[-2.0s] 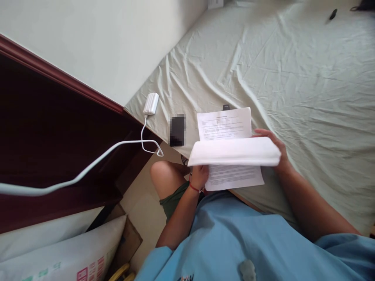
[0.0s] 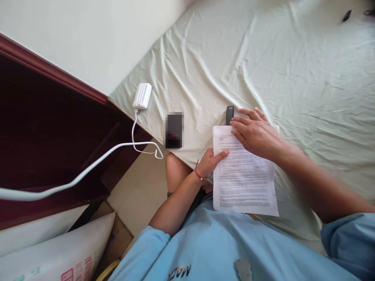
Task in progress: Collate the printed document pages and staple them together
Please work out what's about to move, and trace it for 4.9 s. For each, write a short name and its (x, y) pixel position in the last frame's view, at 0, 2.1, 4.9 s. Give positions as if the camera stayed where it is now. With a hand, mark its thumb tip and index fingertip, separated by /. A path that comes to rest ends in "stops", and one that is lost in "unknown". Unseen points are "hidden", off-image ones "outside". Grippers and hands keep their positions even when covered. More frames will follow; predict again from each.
stack of printed document pages: (245, 169) (253, 171) (238, 173)
left hand: (230, 150)/(233, 150) (226, 142)/(227, 150) (208, 148)/(211, 156)
right hand: (234, 129)/(226, 126) (242, 128)/(240, 132) unknown

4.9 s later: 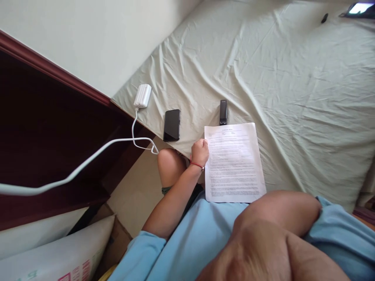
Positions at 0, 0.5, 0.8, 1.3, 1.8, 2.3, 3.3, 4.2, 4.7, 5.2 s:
left hand: (205, 140)/(207, 147) (205, 140)/(207, 147) (203, 140)/(205, 147) (202, 136)/(205, 142) (180, 124)/(167, 116) (180, 124)/(165, 116) (171, 132)/(168, 129) (174, 133)/(166, 128) (174, 134)/(168, 128) (177, 134)/(168, 128)

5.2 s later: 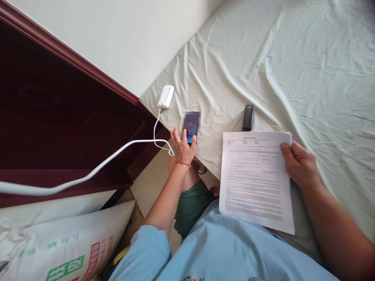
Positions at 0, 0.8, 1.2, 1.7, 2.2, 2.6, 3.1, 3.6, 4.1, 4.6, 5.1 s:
stack of printed document pages: (257, 180) (257, 180) (263, 174) (262, 177) (263, 180) (260, 176) (263, 176) (258, 174) (256, 172) stops
left hand: (194, 137)/(186, 130) (195, 138)/(186, 131) (226, 172)/(226, 153) (241, 178)/(244, 177) (246, 183)/(245, 179) (241, 177)/(243, 177) (234, 156)/(239, 154) (228, 157)/(234, 157) stops
right hand: (281, 145)/(287, 158) (281, 145)/(284, 157) (301, 141)/(294, 139) (292, 142)/(286, 143) (296, 143)/(298, 130) (294, 142)/(284, 144) (292, 145)/(283, 151) (292, 142)/(285, 151) (284, 144)/(282, 148) stops

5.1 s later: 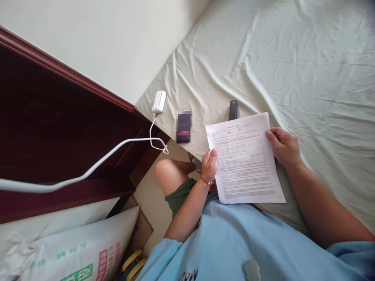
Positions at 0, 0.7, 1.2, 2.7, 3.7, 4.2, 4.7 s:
stack of printed document pages: (244, 159) (244, 160) (244, 160) (243, 162) (238, 168) (239, 171) (240, 168)
left hand: (215, 148)/(222, 150) (215, 149)/(221, 150) (214, 149)/(221, 150) (221, 176)/(219, 188) (223, 186)/(223, 192) unknown
right hand: (264, 133)/(264, 136) (263, 133)/(262, 137) (264, 133)/(262, 137) (267, 130)/(273, 135) (262, 135)/(264, 139) (295, 204)/(284, 209) (270, 128)/(268, 127)

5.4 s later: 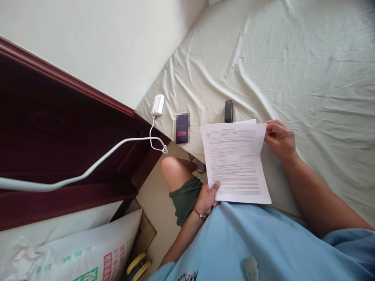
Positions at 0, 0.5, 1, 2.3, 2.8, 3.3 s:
right hand: (256, 132)/(259, 134) (283, 195)/(278, 200) (255, 132)/(258, 130) (277, 189)/(273, 187) (257, 134)/(259, 130) (252, 135)/(253, 132)

